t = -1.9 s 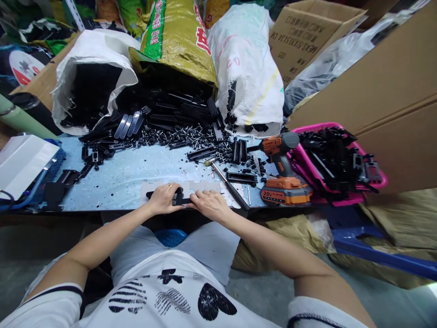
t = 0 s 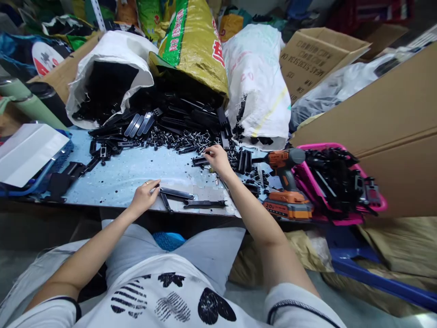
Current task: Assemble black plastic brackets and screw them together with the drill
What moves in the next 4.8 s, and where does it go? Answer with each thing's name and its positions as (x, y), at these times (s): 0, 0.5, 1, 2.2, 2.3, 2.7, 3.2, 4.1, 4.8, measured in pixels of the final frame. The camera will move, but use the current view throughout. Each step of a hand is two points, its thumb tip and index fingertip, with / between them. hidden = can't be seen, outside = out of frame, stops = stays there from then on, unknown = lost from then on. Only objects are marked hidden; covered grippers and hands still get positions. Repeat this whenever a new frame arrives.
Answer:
black plastic hinged bracket: (175, 194) (176, 195) (176, 197) (185, 200) (185, 199) (186, 202) (196, 283) (166, 155) (166, 155)
black plastic hinged bracket: hidden hidden hidden hidden hidden hidden hidden (216, 159) (191, 190)
left hand: (159, 187)/(162, 181) (163, 191)/(170, 185) (168, 203)/(165, 208) (188, 207)/(187, 195) (190, 210)/(187, 195) (184, 202)/(176, 198) (170, 275)/(195, 252) (191, 146)/(193, 146) (166, 169)/(167, 164)
right hand: (207, 155)/(205, 152) (196, 196)/(192, 197) (162, 198)/(158, 186) (195, 207)/(194, 193) (195, 208)/(192, 193) (199, 210)/(211, 205) (205, 243)/(173, 224) (218, 160)/(217, 152) (192, 197)/(191, 183)

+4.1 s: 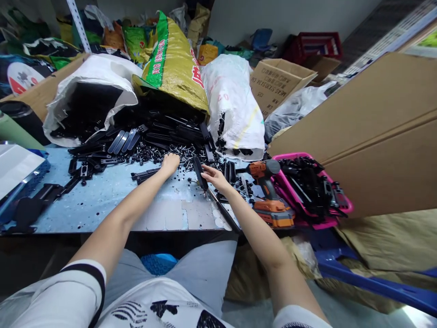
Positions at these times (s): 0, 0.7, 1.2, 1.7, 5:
black plastic hinged bracket: (200, 173) (178, 206) (174, 203) (168, 201) (162, 214)
left hand: (176, 161)/(178, 160) (150, 186)/(152, 181) (160, 202)/(162, 192) (160, 198)/(162, 189) (153, 212)/(156, 204)
right hand: (203, 175)/(201, 166) (178, 214)/(177, 199) (171, 205)/(167, 190) (166, 206)/(166, 189) (211, 123)/(216, 120)

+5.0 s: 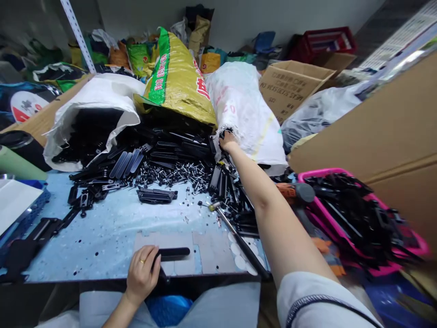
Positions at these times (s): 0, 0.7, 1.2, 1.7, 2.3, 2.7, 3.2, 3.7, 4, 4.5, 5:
black plastic hinged bracket: (167, 253) (171, 252) (169, 252) (166, 256) (155, 261) (153, 265) (156, 265) (157, 263) (157, 263) (156, 266) (164, 262)
black plastic forked strip: hidden hidden hidden (233, 179) (195, 259) (191, 261) (194, 259) stops
left hand: (157, 257)/(159, 248) (159, 251)/(162, 242) (158, 255)/(160, 246) (168, 262)/(170, 248) (174, 262)/(176, 252) (179, 286)/(174, 255) (184, 274)/(181, 251) (176, 220)/(178, 222) (150, 233)/(152, 227) (135, 264)/(134, 267) (163, 284)/(163, 258)

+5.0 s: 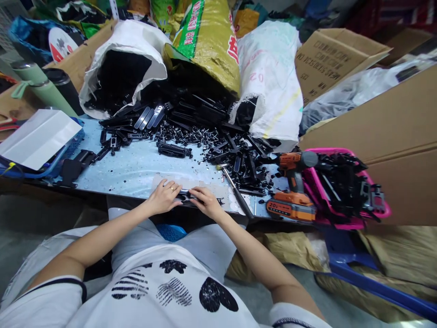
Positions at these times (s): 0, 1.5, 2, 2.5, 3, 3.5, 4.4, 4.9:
black plastic hinged bracket: (180, 193) (174, 189) (177, 194) (193, 216) (171, 158) (167, 156) stops
black plastic forked strip: (203, 200) (198, 189) (194, 196) hidden hidden hidden hidden hidden
black plastic hinged bracket: hidden hidden hidden hidden (184, 127) (183, 130) (182, 183) (187, 182)
left hand: (180, 203)/(181, 187) (171, 178)/(161, 182) (173, 187)/(162, 189) (181, 223)/(194, 197) (167, 149)/(163, 140) (119, 134)/(115, 136) (172, 180)/(173, 171) (179, 181)/(182, 170)
right hand: (192, 201)/(189, 192) (180, 197)/(188, 178) (193, 199)/(206, 193) (196, 187)/(179, 171) (185, 129)/(188, 127) (188, 138)/(191, 133) (182, 176)/(179, 169) (186, 186)/(186, 170)

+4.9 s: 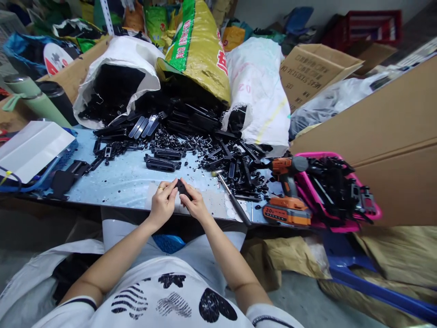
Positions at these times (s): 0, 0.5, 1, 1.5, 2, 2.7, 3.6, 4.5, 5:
black plastic hinged bracket: (182, 190) (180, 199) (175, 193) (173, 193) (177, 194) (177, 196) (176, 197) (175, 201) (188, 205)
black plastic forked strip: hidden hidden (202, 180) (204, 202) (204, 202) (203, 205) (203, 205) (203, 205) (201, 209)
left hand: (174, 189)/(177, 178) (173, 197)/(183, 185) (180, 197)/(182, 188) (190, 208)/(187, 192) (195, 204)/(193, 191) (162, 184)/(161, 186) (166, 189)/(163, 187) (168, 208)/(162, 210) (186, 205)/(179, 197)
right hand: (181, 194)/(180, 178) (217, 155)/(213, 147) (205, 185)/(200, 178) (196, 206)/(200, 201) (198, 205)/(203, 199) (195, 194)/(194, 194) (194, 205)/(190, 196) (162, 202)/(160, 190) (200, 212)/(213, 209)

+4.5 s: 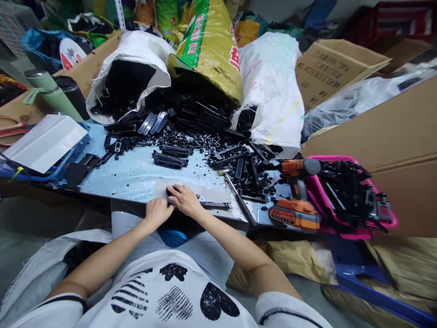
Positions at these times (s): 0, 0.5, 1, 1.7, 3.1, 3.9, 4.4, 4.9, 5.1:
black plastic hinged bracket: (182, 198) (194, 202) (203, 258) (163, 166) stops
black plastic hinged bracket: hidden hidden hidden hidden (203, 191) (198, 187) (186, 192) (181, 192) (179, 192)
black plastic forked strip: hidden hidden hidden hidden hidden hidden hidden (227, 152) (219, 165)
left hand: (174, 204)/(169, 207) (192, 202)/(185, 195) (181, 268)/(202, 242) (189, 168)/(188, 157) (193, 182)/(193, 174) (190, 183)/(196, 174) (179, 188)/(176, 174) (183, 194)/(186, 188) (189, 196)/(192, 190)
right hand: (169, 198)/(167, 187) (206, 210)/(218, 208) (213, 228)/(187, 210) (202, 151)/(203, 144) (203, 182)/(197, 174) (194, 194)/(199, 175) (203, 167)/(199, 157) (229, 155)/(230, 151) (226, 169)/(227, 165)

